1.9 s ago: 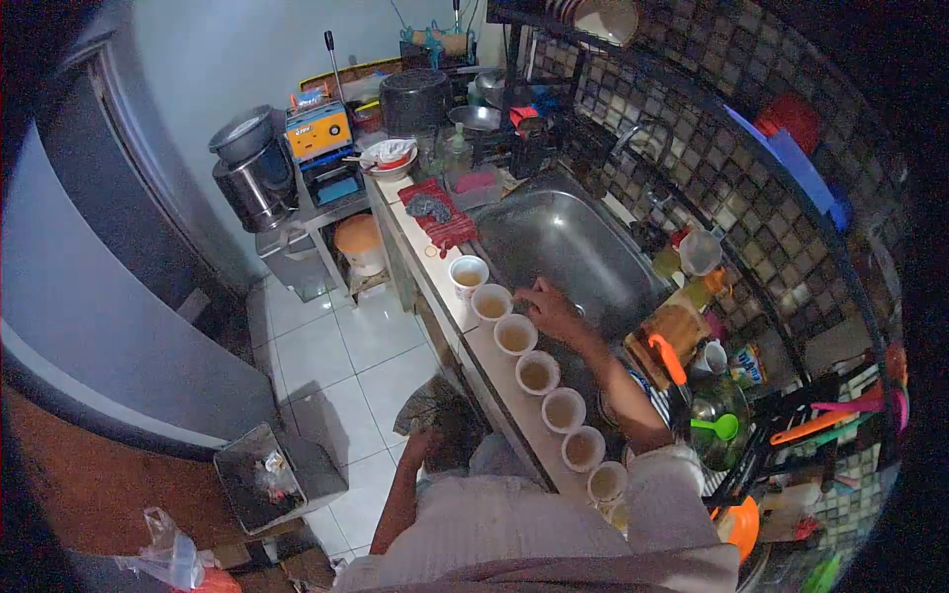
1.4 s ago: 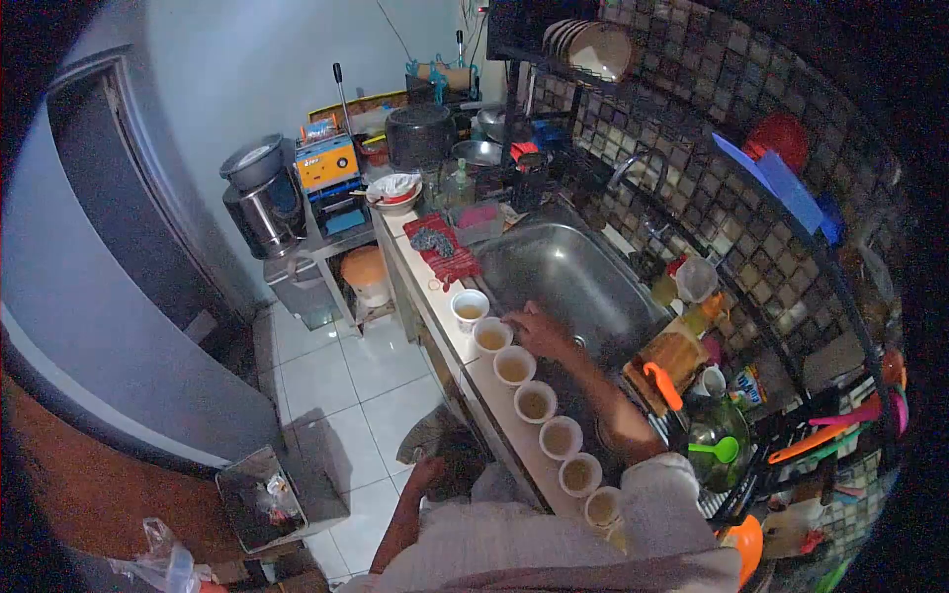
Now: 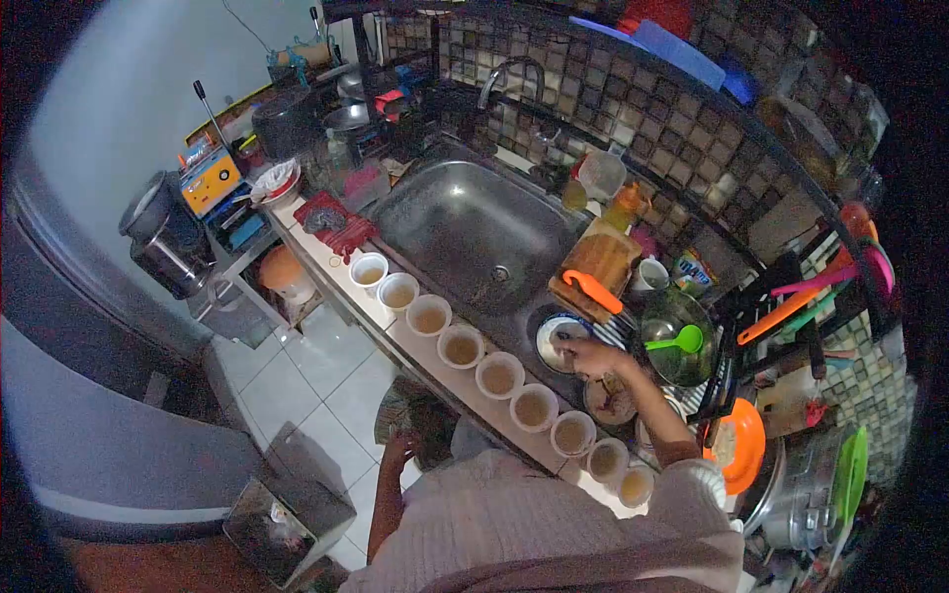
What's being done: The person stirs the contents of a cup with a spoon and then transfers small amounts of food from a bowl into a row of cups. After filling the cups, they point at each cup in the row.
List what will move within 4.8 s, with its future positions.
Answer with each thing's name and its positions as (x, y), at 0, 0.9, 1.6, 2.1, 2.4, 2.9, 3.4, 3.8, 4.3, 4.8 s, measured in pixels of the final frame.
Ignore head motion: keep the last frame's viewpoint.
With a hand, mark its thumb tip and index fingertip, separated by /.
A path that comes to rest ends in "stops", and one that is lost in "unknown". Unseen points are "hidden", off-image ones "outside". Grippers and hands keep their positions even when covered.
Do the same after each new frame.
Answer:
left hand: (410, 430)/(412, 432) (396, 430)/(402, 432) stops
right hand: (570, 364)/(554, 347) (457, 276)/(431, 263) (424, 271)/(401, 273) (434, 274)/(411, 270) (441, 286)/(421, 279) (435, 283)/(411, 274) (430, 277)/(401, 272) (445, 282)/(416, 272) (437, 278)/(404, 271) (438, 278)/(407, 271)

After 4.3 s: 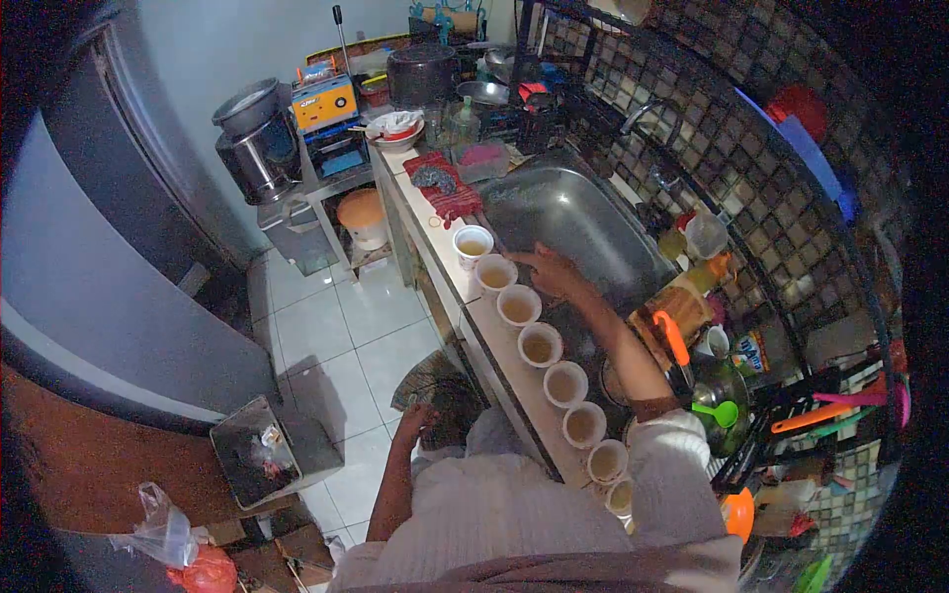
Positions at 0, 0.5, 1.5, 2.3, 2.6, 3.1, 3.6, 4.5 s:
right hand: (538, 274)/(509, 256) (538, 274)/(512, 257) (528, 259)/(511, 254) (527, 255)/(511, 252) (532, 251)/(516, 244) (525, 259)/(502, 251) (530, 261)/(515, 257) (537, 274)/(518, 264)

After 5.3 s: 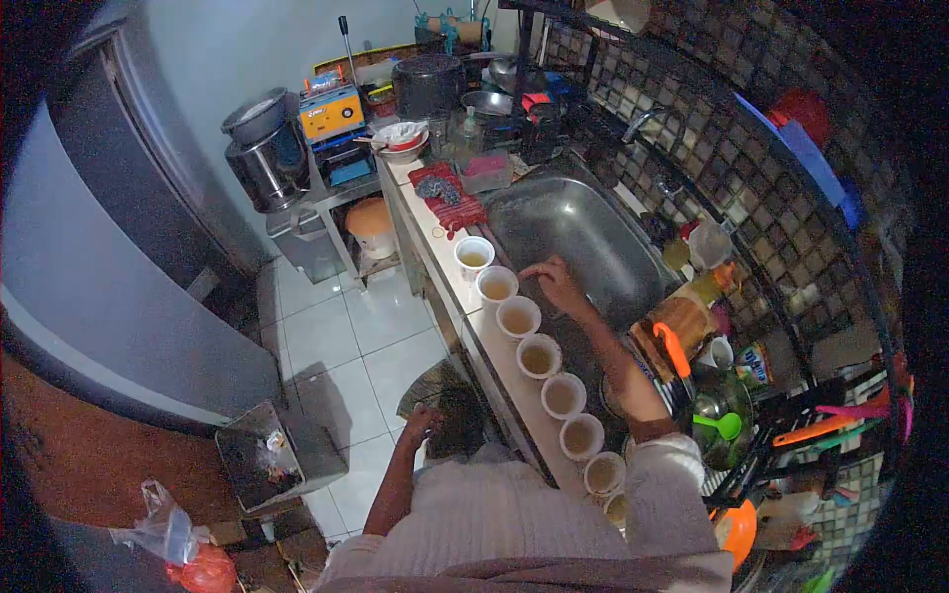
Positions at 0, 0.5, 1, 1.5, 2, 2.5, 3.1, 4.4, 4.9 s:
right hand: (542, 280)/(523, 273) (532, 279)/(511, 268) (529, 278)/(508, 265) (530, 276)/(505, 266) (539, 285)/(513, 270) (530, 296)/(517, 274) (538, 302)/(516, 279) (539, 296)/(519, 276) (540, 293)/(519, 274)

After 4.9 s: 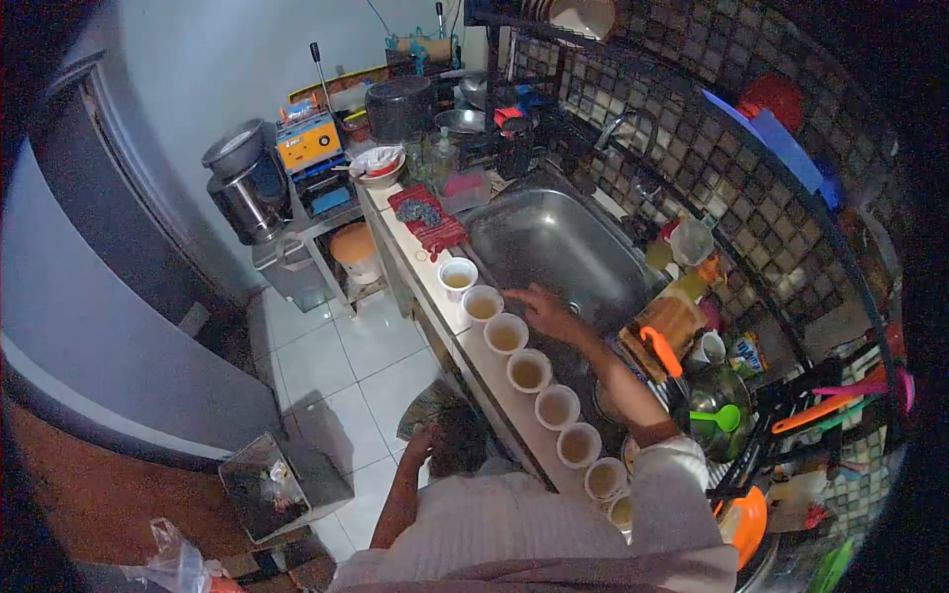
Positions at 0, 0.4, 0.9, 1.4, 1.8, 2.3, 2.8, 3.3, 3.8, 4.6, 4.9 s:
right hand: (526, 308)/(503, 291) (529, 308)/(504, 291) (530, 309)/(506, 296) (512, 300)/(488, 286) (516, 298)/(497, 289) (521, 296)/(500, 283) (519, 298)/(501, 291) (504, 294)/(486, 285) (518, 292)/(499, 284) (506, 301)/(495, 288) (508, 303)/(499, 293)

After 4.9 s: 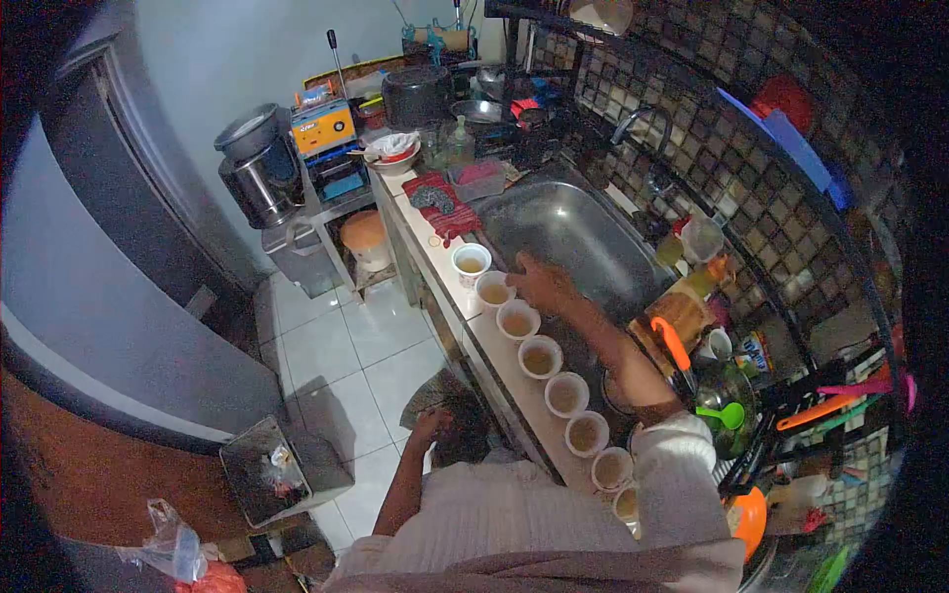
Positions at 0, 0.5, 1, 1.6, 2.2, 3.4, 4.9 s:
right hand: (521, 289)/(512, 278) (533, 282)/(510, 272) (535, 291)/(518, 282) (521, 291)/(518, 286) (535, 287)/(518, 282) (641, 330)/(626, 310) (610, 338)/(596, 324)

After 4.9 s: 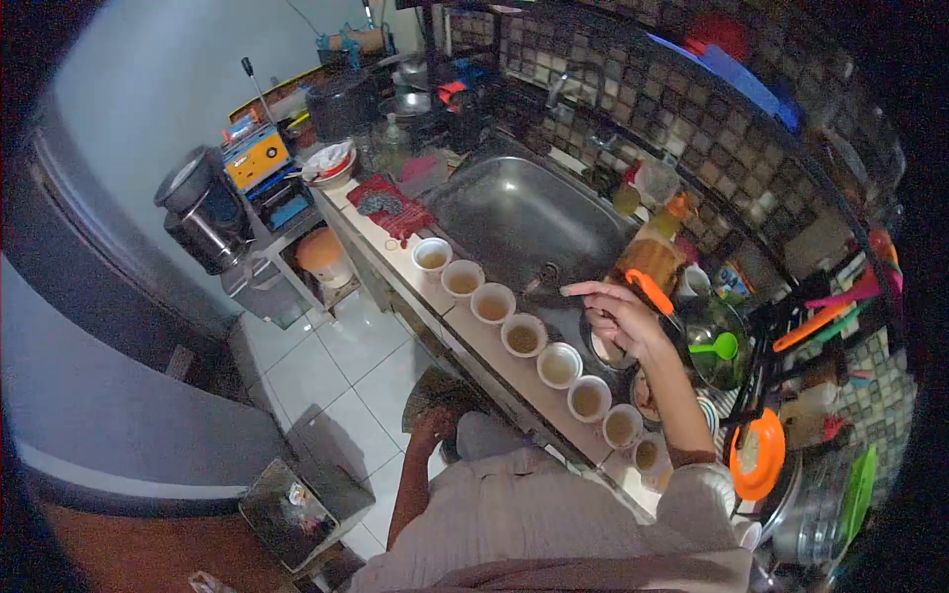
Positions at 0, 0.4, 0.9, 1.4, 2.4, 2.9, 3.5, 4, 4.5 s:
left hand: (438, 411)/(443, 410) (423, 405)/(426, 400) (416, 288)/(396, 262) (437, 273)/(415, 239) stops
right hand: (590, 302)/(572, 291) (524, 250)/(505, 238) (473, 243)/(441, 228) (465, 247)/(436, 235) (472, 237)/(456, 237) (471, 246)/(454, 246) (462, 247)/(453, 252) (460, 242)/(447, 239) (473, 258)/(440, 242)

